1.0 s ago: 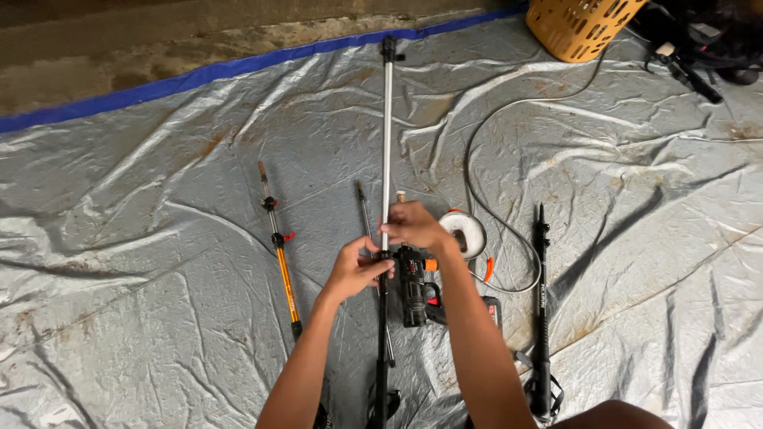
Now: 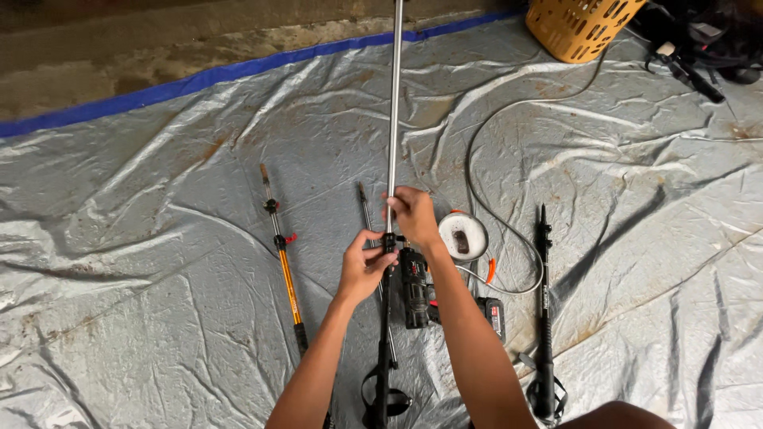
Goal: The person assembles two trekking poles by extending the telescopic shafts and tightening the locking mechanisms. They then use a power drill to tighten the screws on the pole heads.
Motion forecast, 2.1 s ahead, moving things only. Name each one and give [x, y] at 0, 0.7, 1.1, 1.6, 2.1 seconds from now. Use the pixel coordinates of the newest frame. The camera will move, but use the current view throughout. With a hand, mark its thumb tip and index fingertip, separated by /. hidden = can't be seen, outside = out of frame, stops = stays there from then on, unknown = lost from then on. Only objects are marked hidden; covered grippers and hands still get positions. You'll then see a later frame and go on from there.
black trekking pole handle section with wrist strap: [384, 340] [388, 345] [368, 312] [368, 297] [355, 324]
silver pole shaft with black clamp: [395, 110] [451, 83] [391, 129] [385, 194] [368, 267]
left hand: [393, 254]/[384, 235] [404, 275]/[397, 251] [371, 226]/[357, 199] [373, 232]/[343, 196] [353, 263]/[337, 236]
right hand: [385, 200]/[382, 201] [409, 174]/[402, 175] [388, 239]/[386, 238] [373, 288]/[374, 282] [372, 335]/[376, 328]

